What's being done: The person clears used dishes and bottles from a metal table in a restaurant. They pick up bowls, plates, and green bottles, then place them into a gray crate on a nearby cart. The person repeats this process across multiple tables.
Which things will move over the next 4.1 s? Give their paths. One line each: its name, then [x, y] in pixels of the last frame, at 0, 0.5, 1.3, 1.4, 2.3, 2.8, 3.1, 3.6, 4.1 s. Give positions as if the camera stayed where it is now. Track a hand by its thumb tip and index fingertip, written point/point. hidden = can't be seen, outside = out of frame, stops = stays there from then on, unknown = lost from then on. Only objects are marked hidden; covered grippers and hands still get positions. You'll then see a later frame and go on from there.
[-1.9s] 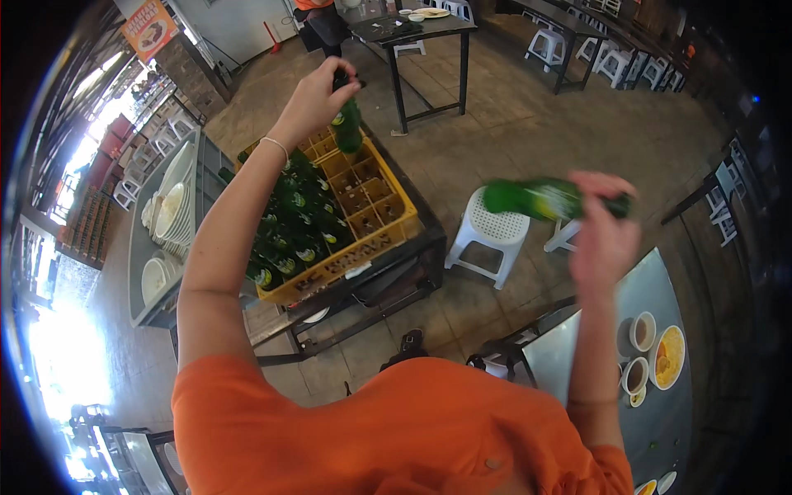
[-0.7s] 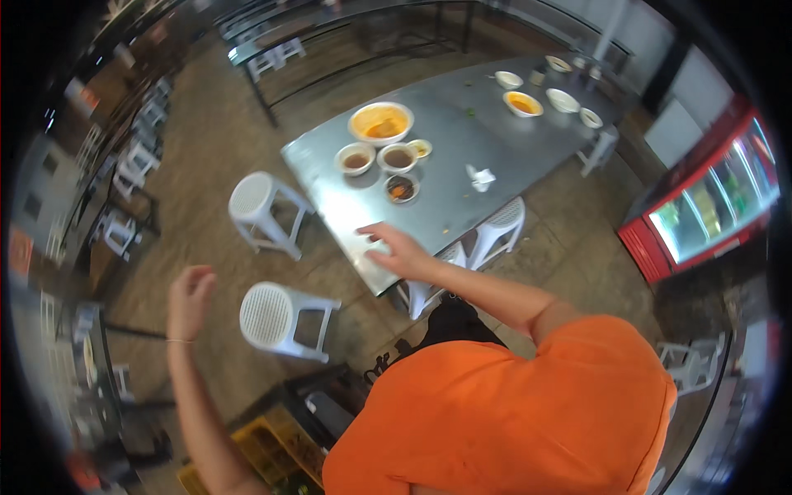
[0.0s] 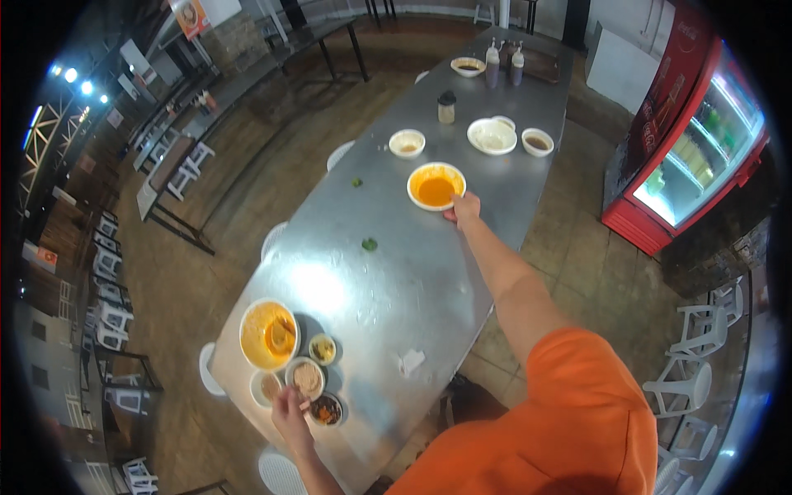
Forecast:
white bowl of orange soup: [436, 187] [469, 144] [490, 127] [490, 127] [489, 156] [578, 317] [593, 437] hidden hidden
wide white bowl of dark sauce: [468, 66] [468, 66] [468, 66] [468, 66] [438, 81] [380, 79] [345, 170] outside hidden
left hand: [290, 393]/[292, 389] [347, 412]/[343, 406] [506, 213]/[496, 216] [503, 192]/[490, 197] [495, 187]/[482, 193] [569, 333]/[556, 340] [583, 435]/[571, 440] outside unknown
right hand: [451, 198]/[453, 195] [488, 152]/[492, 150] [525, 127]/[521, 120] [523, 110]/[518, 106] [443, 90]/[442, 91] [398, 69]/[395, 75] [357, 146]/[358, 155] outside unknown

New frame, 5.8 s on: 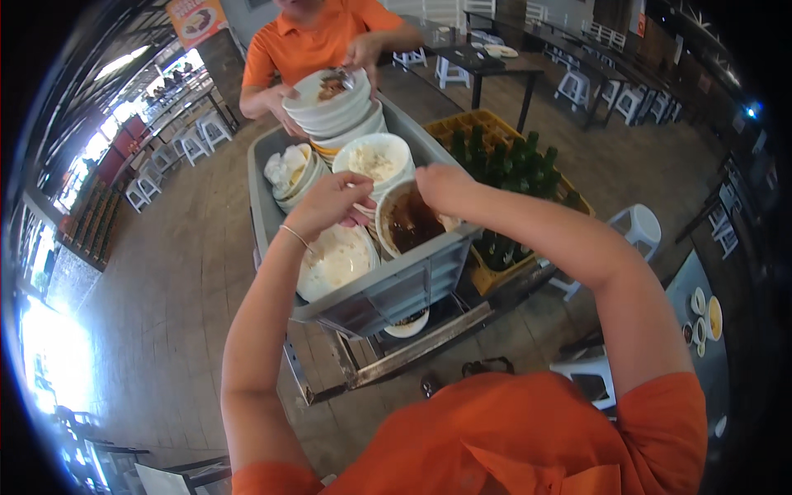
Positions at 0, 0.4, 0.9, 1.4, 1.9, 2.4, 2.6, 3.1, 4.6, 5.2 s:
small white bowl of brown broth: hidden hidden hidden hidden hidden [691, 491] [712, 457] [713, 427] [703, 406] [714, 375]
small nearly empty white bowl: [721, 427] [721, 427] [721, 427] [721, 427] [721, 427] [721, 427] [721, 427] [721, 427] [691, 410] [702, 383]
small white bowl of cloudy broth: [699, 330] [699, 330] [699, 330] [699, 330] [699, 330] [699, 330] [699, 330] [699, 330] [680, 311] [687, 311]
left hand: [371, 191]/[372, 193] [405, 242]/[401, 222] [624, 345]/[622, 337] [695, 352]/[694, 351] [700, 399]/[697, 398] [696, 418]/[692, 416] [698, 417]/[694, 415] [691, 404]/[685, 401] [684, 293]/[681, 288] [685, 295]/[682, 298]
right hand: [430, 191]/[426, 185] [469, 205]/[468, 172] [666, 383]/[676, 371] [675, 456]/[679, 454] outside outside [706, 466]/[706, 467] [711, 434]/[709, 435] [698, 419]/[698, 415] [717, 376]/[715, 370]

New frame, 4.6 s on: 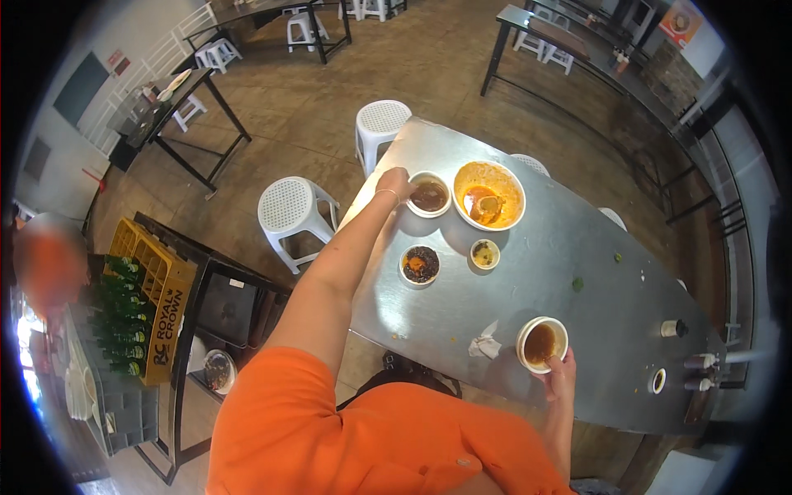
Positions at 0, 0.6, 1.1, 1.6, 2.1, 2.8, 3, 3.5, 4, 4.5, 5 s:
small white bowl of brown broth: [541, 343] [528, 293] [267, 300] [88, 364] [90, 386] [100, 383] [98, 385] [90, 397] [96, 391] [90, 403] hidden
small nearly empty white bowl: [523, 350] [520, 306] [276, 309] [100, 380] [99, 399] hidden hidden hidden hidden hidden hidden
small white bowl of brown broth: [428, 194] [384, 212] [120, 362] [82, 423] [94, 424] [105, 413] [103, 413] [105, 417] [104, 413] [100, 424] hidden
small white bowl of cloudy broth: [428, 213] [398, 230] [139, 372] [90, 432] [99, 432] [111, 422] [110, 423] hidden hidden hidden hidden
left hand: [413, 189]/[406, 186] [365, 219]/[371, 223] [123, 368]/[129, 359] [88, 431]/[89, 426] [98, 433]/[100, 430] [107, 420]/[111, 423] [105, 420]/[110, 421] [105, 422]/[111, 427] [107, 422]/[109, 424] [97, 419]/[98, 425] [150, 425]/[151, 411]
right hand: [549, 357]/[554, 342] [539, 291]/[539, 272] [285, 299]/[264, 277] [89, 357]/[86, 350] [88, 374]/[88, 373] [96, 371]/[97, 366] [96, 375]/[98, 369] [95, 389]/[87, 379] [102, 382]/[98, 374] [92, 396]/[82, 382] [178, 396]/[159, 368]

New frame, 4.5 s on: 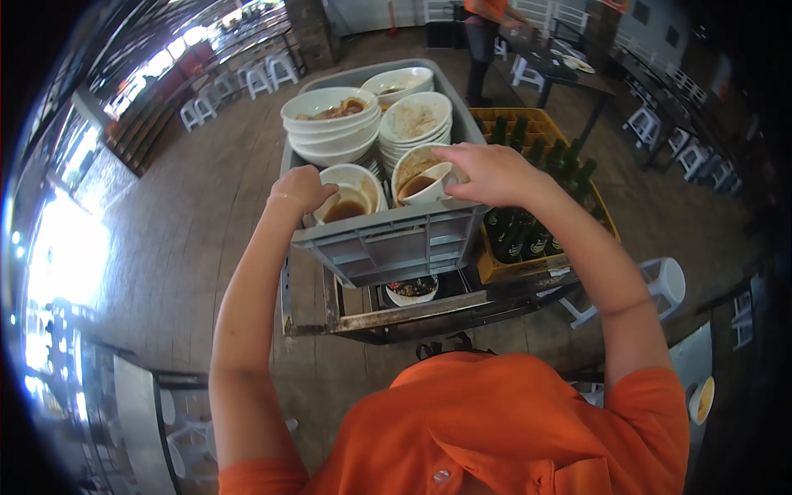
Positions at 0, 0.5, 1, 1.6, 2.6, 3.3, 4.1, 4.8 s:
small dish of dark chili sauce: [675, 405] [675, 405] [675, 405] [681, 411] [668, 470] hidden hidden hidden
small dish of yellow sauce: [684, 424] [684, 424] [684, 424] [669, 417] hidden hidden hidden hidden
left hand: [335, 187]/[313, 189] [520, 335]/[528, 321] [642, 411]/[651, 396] [666, 416]/[683, 398] [657, 468]/[668, 467] unknown
right hand: [456, 192]/[443, 154] [624, 364]/[656, 341] [675, 443]/[676, 441] [670, 424]/[670, 422] outside outside unknown

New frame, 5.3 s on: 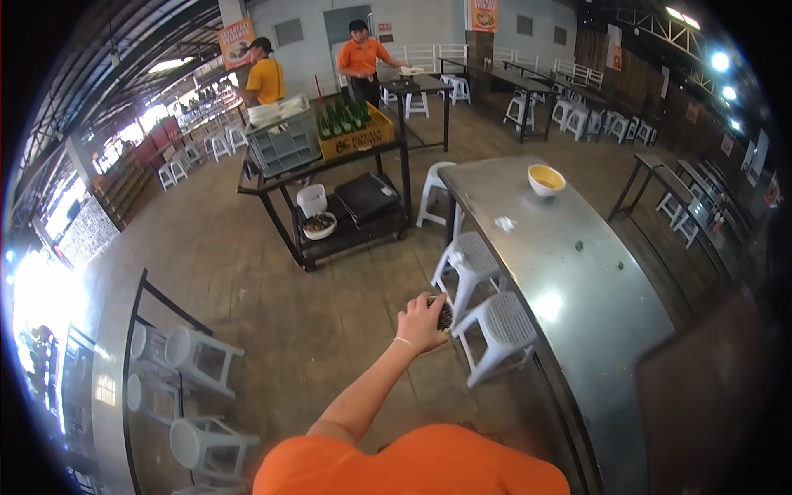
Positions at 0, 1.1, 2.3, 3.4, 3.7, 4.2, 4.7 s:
small dish of dark chili sauce: [441, 313] [261, 121] hidden hidden hidden hidden hidden
large white bowl with orange curry leftovers: [546, 179] [546, 179] [546, 179] [546, 179] [541, 177] [503, 151] [318, 82]
brown serving tray: [705, 396] [358, 185] hidden [369, 194] stops
left hand: [445, 339]/[445, 297] [264, 129]/[258, 115] [279, 120]/[285, 110] [442, 158]/[449, 157] [528, 184]/[525, 191] [489, 160]/[492, 168] [305, 93]/[308, 96]
right hand: [674, 451]/[685, 441] [392, 195]/[391, 189] [398, 203]/[396, 209] [517, 203]/[521, 204] [506, 229]/[511, 231] [519, 219]/[522, 220] [431, 140]/[431, 139]

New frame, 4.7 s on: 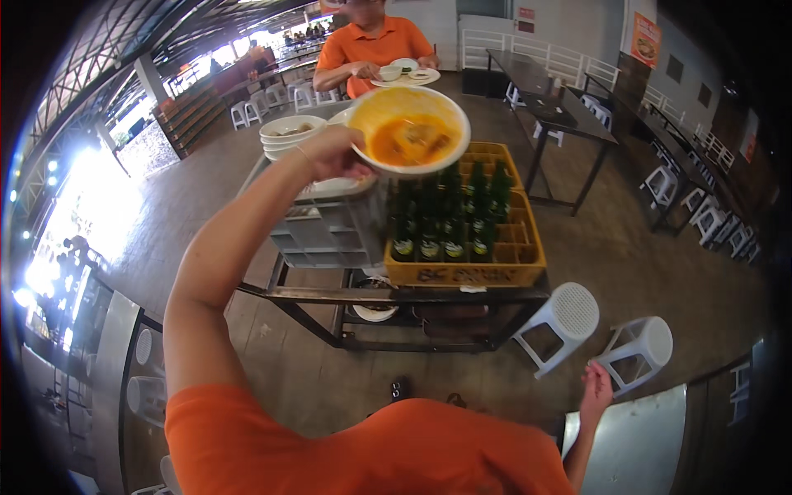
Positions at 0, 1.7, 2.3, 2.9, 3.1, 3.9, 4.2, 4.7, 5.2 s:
large white bowl with orange curry leftovers: [407, 129] [349, 106] [349, 106] [349, 106] [349, 106] hidden hidden hidden hidden
left hand: [369, 145]/[378, 151] [229, 216]/[224, 212] [262, 376]/[258, 371] [255, 355]/[254, 347] [250, 358]/[251, 351] [282, 341]/[287, 332] [293, 339]/[299, 327] [338, 348]/[346, 340] [508, 416]/[508, 406]
right hand: [593, 374]/[593, 365] [504, 198]/[500, 188] [386, 344]/[386, 325] [484, 396]/[484, 399] [457, 424]/[457, 427] [432, 451]/[430, 458] [448, 462]/[447, 464] outside outside

